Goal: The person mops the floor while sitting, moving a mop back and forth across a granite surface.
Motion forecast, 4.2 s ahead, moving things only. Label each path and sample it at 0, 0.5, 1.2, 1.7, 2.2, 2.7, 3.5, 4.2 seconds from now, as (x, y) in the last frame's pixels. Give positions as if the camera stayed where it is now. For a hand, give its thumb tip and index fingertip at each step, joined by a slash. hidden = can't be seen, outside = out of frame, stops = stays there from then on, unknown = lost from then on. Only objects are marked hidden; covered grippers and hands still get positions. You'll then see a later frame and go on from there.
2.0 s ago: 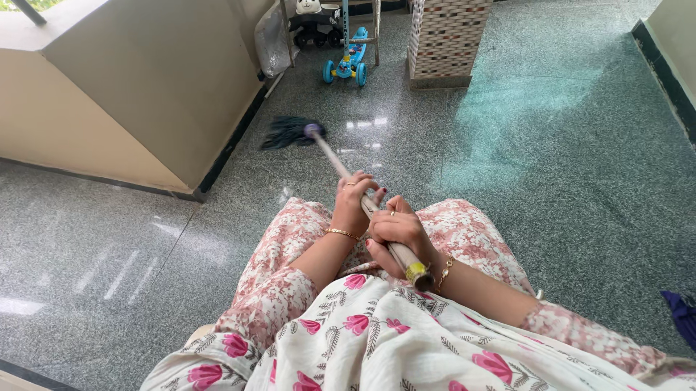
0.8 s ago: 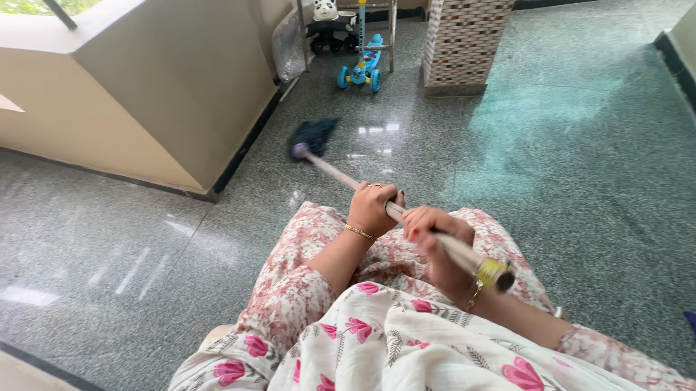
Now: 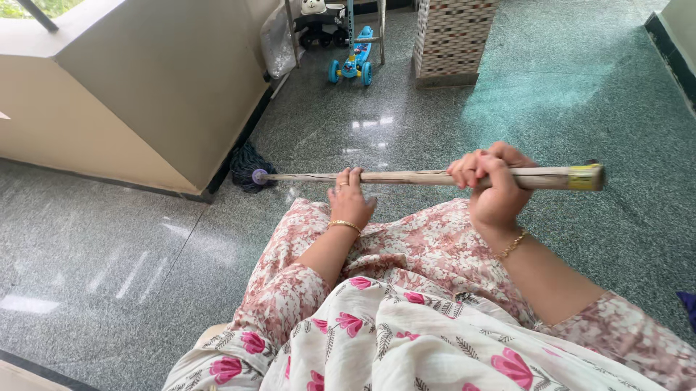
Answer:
string mop with long handle: (375, 177) (426, 193) (365, 190) (380, 196) (436, 205) (349, 192) (457, 197) (332, 172)
left hand: (374, 197)/(359, 170) (427, 206)/(425, 180) (360, 191)/(363, 182) (393, 194)/(383, 194) (448, 224)/(443, 220) (353, 187)/(356, 183) (449, 229)/(453, 224) (360, 180)/(342, 169)
right hand: (483, 157)/(488, 176) (452, 257)/(462, 272) (394, 242)/(400, 242) (412, 270)/(440, 282) (360, 339)/(389, 336) (373, 260)/(382, 259) (372, 305)/(393, 305) (386, 232)/(391, 228)

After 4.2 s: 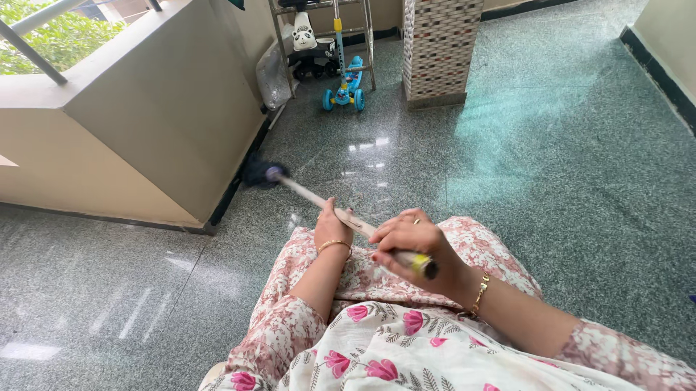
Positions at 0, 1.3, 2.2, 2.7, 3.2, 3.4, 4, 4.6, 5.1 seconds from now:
string mop with long handle: (322, 203) (434, 219) (399, 197) (395, 170) (400, 200) (403, 176) (399, 217) (419, 183) (442, 170)
left hand: (351, 208)/(333, 199) (391, 249)/(393, 222) (389, 248)/(387, 224) (388, 252)/(385, 230) (388, 248)/(380, 228) (385, 225)/(373, 237) (367, 214)/(368, 219) (366, 221)/(367, 221) (365, 228)/(370, 226)
right hand: (376, 258)/(380, 254) (395, 300)/(421, 302) (399, 266)/(422, 263) (398, 232)/(408, 226) (387, 275)/(417, 273) (398, 241)/(413, 235) (391, 330)/(415, 311) (424, 221)/(430, 226) (473, 181)/(470, 191)

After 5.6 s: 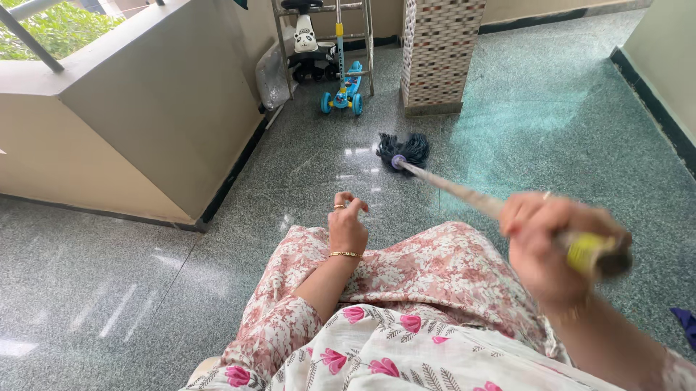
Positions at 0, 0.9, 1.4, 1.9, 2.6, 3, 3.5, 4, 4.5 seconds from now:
string mop with long handle: (462, 193) (446, 191) (421, 172) (446, 188) (452, 167) (452, 173) (399, 185) (339, 203) (429, 181)
left hand: (352, 222)/(365, 212) (362, 216)/(372, 209) (362, 230)/(368, 234) (359, 226)/(372, 220) (374, 232)/(381, 235) (373, 229)/(380, 232) (376, 230)/(379, 236) (368, 226)/(369, 229) (369, 241)/(371, 233)
right hand: (530, 226)/(531, 233) (510, 242)/(504, 253) (445, 203)/(445, 203) (487, 211)/(489, 225) (513, 174)/(496, 171) (498, 181)/(489, 190) (485, 191)/(480, 197) (402, 258)/(402, 259) (428, 214)/(430, 219)

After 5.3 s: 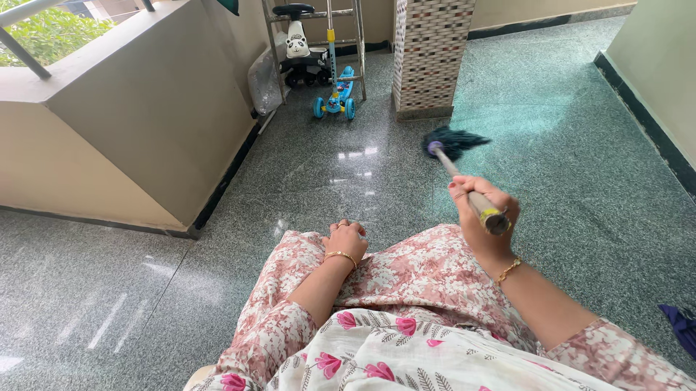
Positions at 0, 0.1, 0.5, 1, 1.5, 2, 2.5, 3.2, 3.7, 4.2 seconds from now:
string mop with long handle: (452, 172) (433, 177) (345, 213) (359, 217) (401, 227) (324, 218) (360, 219) (395, 217) (314, 213) (378, 208)
left hand: (361, 244)/(363, 236) (362, 244)/(362, 234) (360, 232)/(337, 203) (375, 239)/(360, 205) (401, 243)/(407, 231) (339, 224)/(334, 212) (386, 233)/(376, 226) (402, 235)/(403, 230) (343, 225)/(330, 213) (382, 210)/(394, 214)
right hand: (453, 186)/(455, 186) (438, 196)/(440, 196) (393, 237)/(389, 240) (386, 267)/(389, 267) (370, 318)/(375, 309) (382, 269)/(383, 268) (396, 296)/(409, 303) (381, 313)/(397, 319) (376, 272)/(376, 266) (369, 314)/(381, 313)

